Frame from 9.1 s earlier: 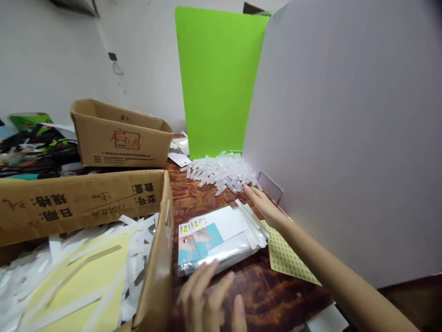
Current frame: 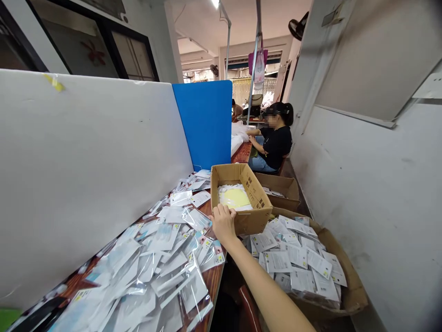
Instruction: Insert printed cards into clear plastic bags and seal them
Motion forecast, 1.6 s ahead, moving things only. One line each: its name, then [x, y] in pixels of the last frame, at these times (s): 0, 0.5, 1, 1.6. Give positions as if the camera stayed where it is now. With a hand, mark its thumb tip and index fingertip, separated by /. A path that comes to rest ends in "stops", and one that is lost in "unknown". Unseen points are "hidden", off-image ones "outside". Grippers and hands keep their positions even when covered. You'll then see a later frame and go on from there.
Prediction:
open cardboard box of paper scraps: [239, 197] [232, 194] [225, 196] [213, 203]
right hand: [208, 216]/[212, 209] [202, 211]/[204, 204] [187, 213]/[191, 203] [245, 307]/[252, 297]

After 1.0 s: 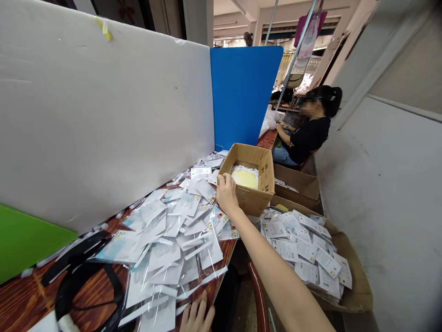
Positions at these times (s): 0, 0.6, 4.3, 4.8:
open cardboard box of paper scraps: [249, 178] [238, 183] stops
left hand: [206, 311]/[212, 307] [216, 321]/[212, 307] unknown
right hand: [212, 187]/[215, 178] [260, 278]/[266, 272] unknown

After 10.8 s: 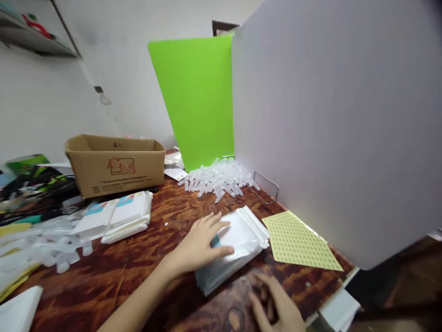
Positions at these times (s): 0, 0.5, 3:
thick stack of bagged printed cards: [231, 247] [230, 250] [220, 256]
left hand: [232, 250]/[228, 225] [208, 218]/[212, 217] unknown

